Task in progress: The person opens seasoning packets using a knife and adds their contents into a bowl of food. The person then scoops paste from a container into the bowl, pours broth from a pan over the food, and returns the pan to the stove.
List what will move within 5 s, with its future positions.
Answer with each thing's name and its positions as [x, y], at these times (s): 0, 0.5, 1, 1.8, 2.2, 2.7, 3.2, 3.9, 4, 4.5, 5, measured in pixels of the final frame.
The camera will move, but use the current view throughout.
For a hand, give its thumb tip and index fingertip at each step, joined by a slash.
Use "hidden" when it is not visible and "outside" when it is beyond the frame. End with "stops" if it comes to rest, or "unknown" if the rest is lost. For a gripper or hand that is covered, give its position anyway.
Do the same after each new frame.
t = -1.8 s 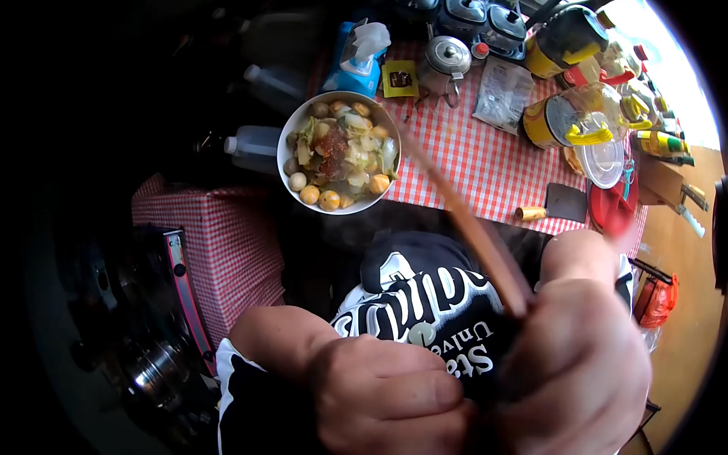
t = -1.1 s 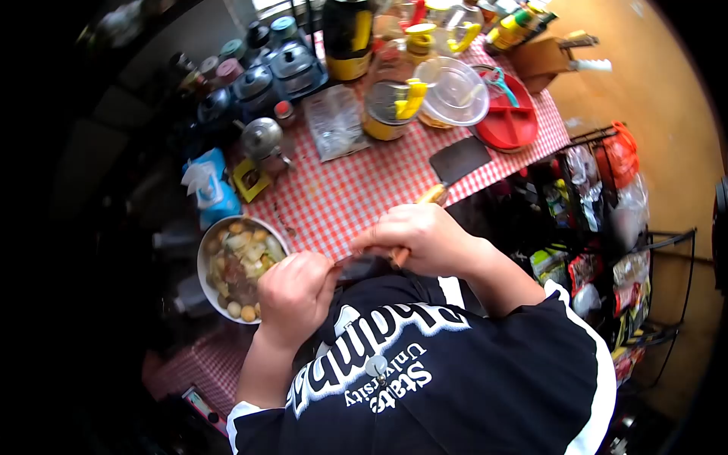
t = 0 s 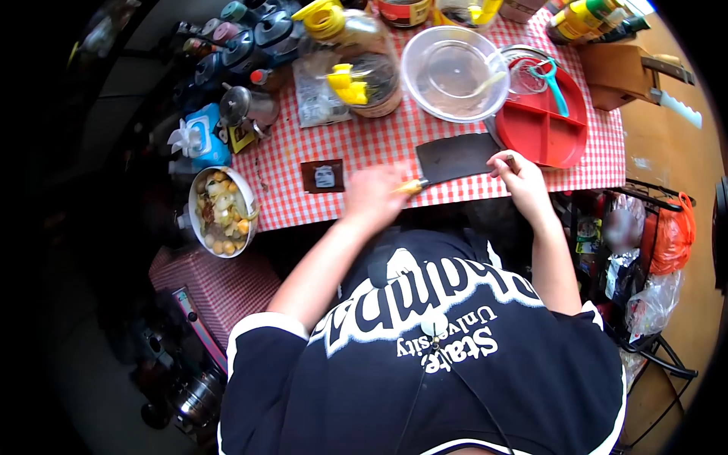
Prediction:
wooden chopsticks: [512, 165] [415, 183] [370, 166] [370, 166] [318, 160] [323, 162] [245, 222] [297, 201] [301, 198] [321, 191] [333, 189]
cleaver with wooden handle: [449, 162] [287, 201] [302, 147] [299, 146] [269, 174] [316, 178] [313, 185] stops
dark brown seasoning packet: [322, 175] [322, 175] [312, 173] [312, 177] [317, 184] [323, 185] [210, 247] [198, 224] stops
left hand: [392, 188]/[399, 163] [300, 252]/[285, 225] [292, 201]/[293, 185] [291, 195]/[290, 176] [273, 224]/[261, 205] [306, 213]/[299, 191] [206, 256]/[214, 243] [195, 232]/[189, 232] [195, 230]/[187, 234] [191, 224]/[186, 237] [195, 228]/[194, 239]
right hand: [499, 163]/[495, 164] [353, 182]/[345, 176] [321, 182]/[307, 173] [316, 179]/[306, 170] [309, 171]/[306, 161] [278, 191]/[273, 180] [203, 228]/[202, 221] [239, 192]/[239, 187] [242, 190]/[242, 185] [258, 189]/[256, 183] [271, 192]/[268, 188]

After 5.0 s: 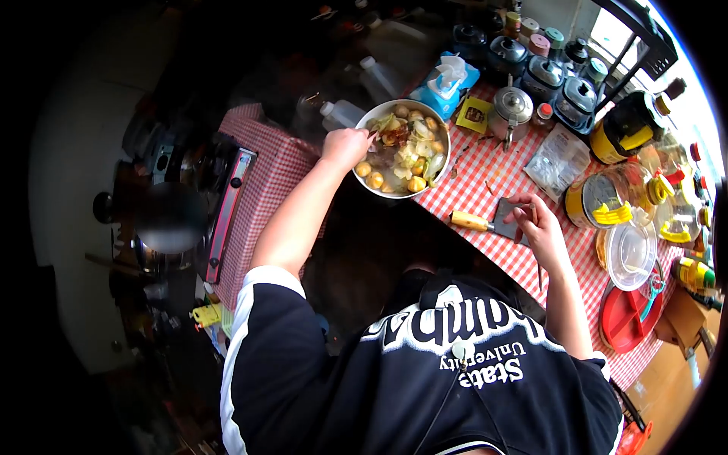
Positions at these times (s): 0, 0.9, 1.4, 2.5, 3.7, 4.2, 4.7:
wooden chopsticks: [537, 248] [373, 285] hidden [513, 175] [514, 314] [543, 260] [515, 233]
cleaver with wooden handle: [504, 221] [504, 221] [504, 221] [504, 221] [526, 231] [509, 220] [516, 219]
dark brown seasoning packet: [372, 136] [287, 285] hidden hidden hidden hidden hidden
yellow seasoning packet: [474, 115] hidden hidden [459, 107] [507, 266] [530, 269] [506, 255]
left hand: [374, 136]/[360, 142] [277, 286]/[283, 279] [274, 328]/[280, 325] [304, 211]/[315, 204] [487, 231]/[504, 219] [481, 237]/[495, 215] [499, 244]/[491, 254]
right hand: [517, 209]/[512, 201] [329, 262]/[331, 257] [299, 298]/[299, 298] [469, 121]/[468, 115] [522, 269]/[518, 269] [537, 266]/[542, 263] [513, 243]/[517, 241]

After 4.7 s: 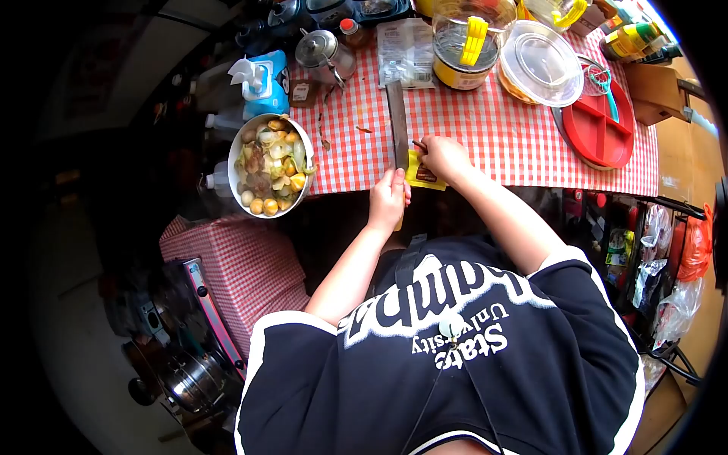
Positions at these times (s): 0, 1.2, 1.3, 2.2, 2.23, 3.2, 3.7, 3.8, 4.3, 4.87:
wooden chopsticks: [422, 146] [423, 146] [422, 146] [446, 169] [442, 169] [400, 181] [426, 175] [428, 174] [430, 173] [429, 167]
cleaver with wooden handle: [398, 134] [402, 129] [405, 125] [368, 122] [366, 121] stops
yellow seasoning packet: [424, 171] [423, 169] [423, 168] [400, 160] [396, 160] [236, 172] [233, 170] [233, 170] [238, 173] [239, 172]
left hand: [400, 169]/[405, 183] [402, 159]/[408, 172] [405, 156]/[411, 170] [366, 158]/[358, 138] [365, 158]/[356, 141] [230, 177]/[229, 190] [227, 160]/[224, 178] [228, 161]/[224, 177] [230, 163]/[230, 179] [231, 162]/[232, 177]
right hand: [422, 155]/[426, 151] [421, 155]/[424, 150] [422, 155]/[423, 151] [408, 145]/[411, 144] [404, 144]/[406, 143] [356, 136]/[348, 130] [384, 127]/[377, 123] [388, 126]/[380, 122] [391, 125]/[383, 122] [388, 120]/[382, 116]

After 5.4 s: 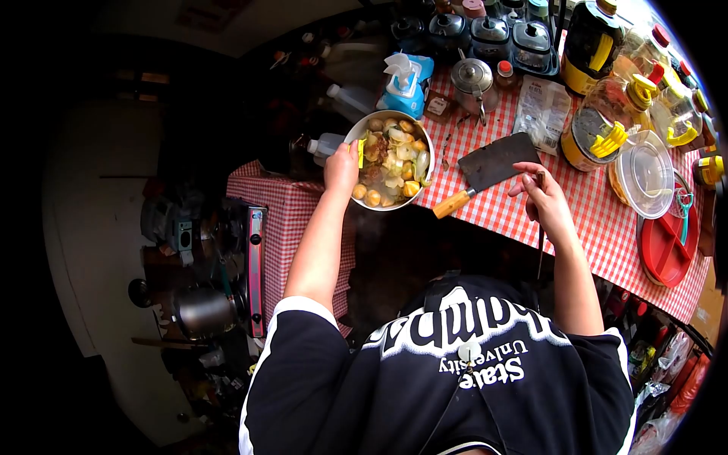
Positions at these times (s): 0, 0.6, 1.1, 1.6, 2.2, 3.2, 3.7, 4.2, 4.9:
wooden chopsticks: [541, 229] [542, 229] [541, 229] [539, 226] [494, 140] [421, 264] [399, 324] [529, 295] [569, 240]
cleaver with wooden handle: [491, 166] [491, 166] [491, 166] [491, 166] [491, 166] [491, 166] [491, 166] [491, 166] [504, 196]
yellow seasoning packet: [359, 154] [359, 154] [358, 156] [359, 152] [353, 152] [348, 356] hidden hidden hidden
orange-brown sauce packet: [438, 107] [438, 107] [438, 107] [438, 107] [436, 104] [367, 228] [353, 286] [504, 253] [529, 207]
left hand: [357, 142]/[350, 153] [356, 141]/[351, 153] [354, 143]/[351, 154] [354, 144]/[349, 154] [349, 144]/[349, 152] [343, 357]/[348, 355] [338, 360]/[333, 357] [414, 274]/[415, 256] [490, 235]/[488, 207]
right hand: [525, 175]/[517, 168] [524, 175]/[516, 168] [525, 175]/[516, 168] [514, 174]/[506, 171] [438, 114]/[436, 98] [370, 228]/[375, 236] [352, 289]/[353, 281] [518, 251]/[517, 248] [530, 227]/[523, 207]

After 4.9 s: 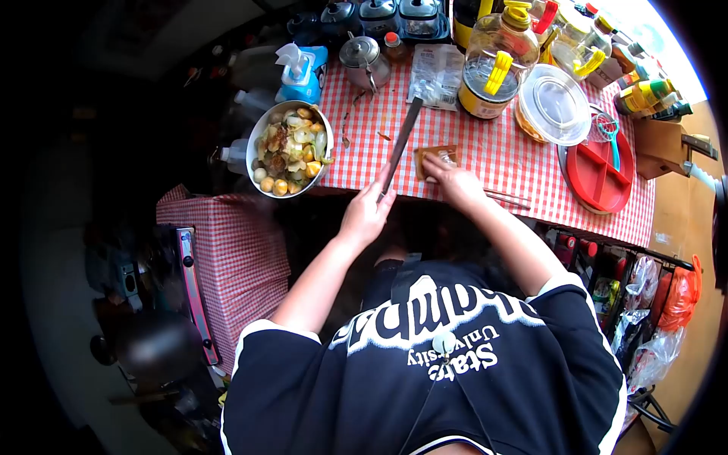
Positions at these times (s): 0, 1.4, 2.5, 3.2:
wooden chopsticks: [491, 193] [491, 193] [401, 173] [407, 172]
cleaver with wooden handle: [399, 150] [413, 134] [397, 119] [397, 119]
orange-brown sauce packet: [435, 162] [432, 157] [320, 157] [250, 137]
left hand: [393, 192]/[387, 166] [410, 162]/[418, 174] [339, 161]/[351, 144] [255, 131]/[252, 160]
right hand: [440, 181]/[429, 164] [436, 175]/[424, 164] [345, 149]/[351, 152] [357, 125]/[355, 128]

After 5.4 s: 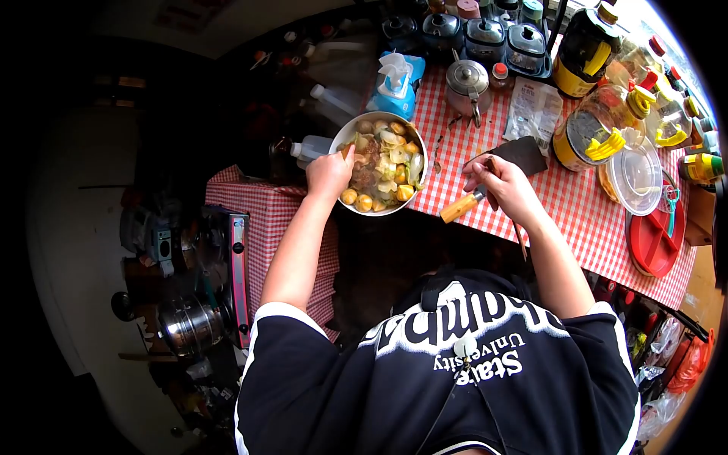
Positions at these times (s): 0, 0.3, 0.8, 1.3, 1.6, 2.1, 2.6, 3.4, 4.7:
wooden chopsticks: [511, 216] [512, 215] [515, 215] [519, 212] [519, 214] [522, 215] [524, 214] [442, 161] [402, 180]
left hand: [352, 148]/[341, 165] [353, 150]/[343, 164] [348, 157]/[340, 153] [346, 154]/[339, 151] [345, 146]/[342, 152] stops
right hand: [476, 164]/[470, 173] [479, 164]/[472, 172] [484, 165]/[476, 171] [488, 167]/[479, 174] [491, 169]/[482, 175] [495, 168]/[486, 175] [498, 166]/[490, 175] [470, 159]/[458, 161] [415, 188]/[416, 185]

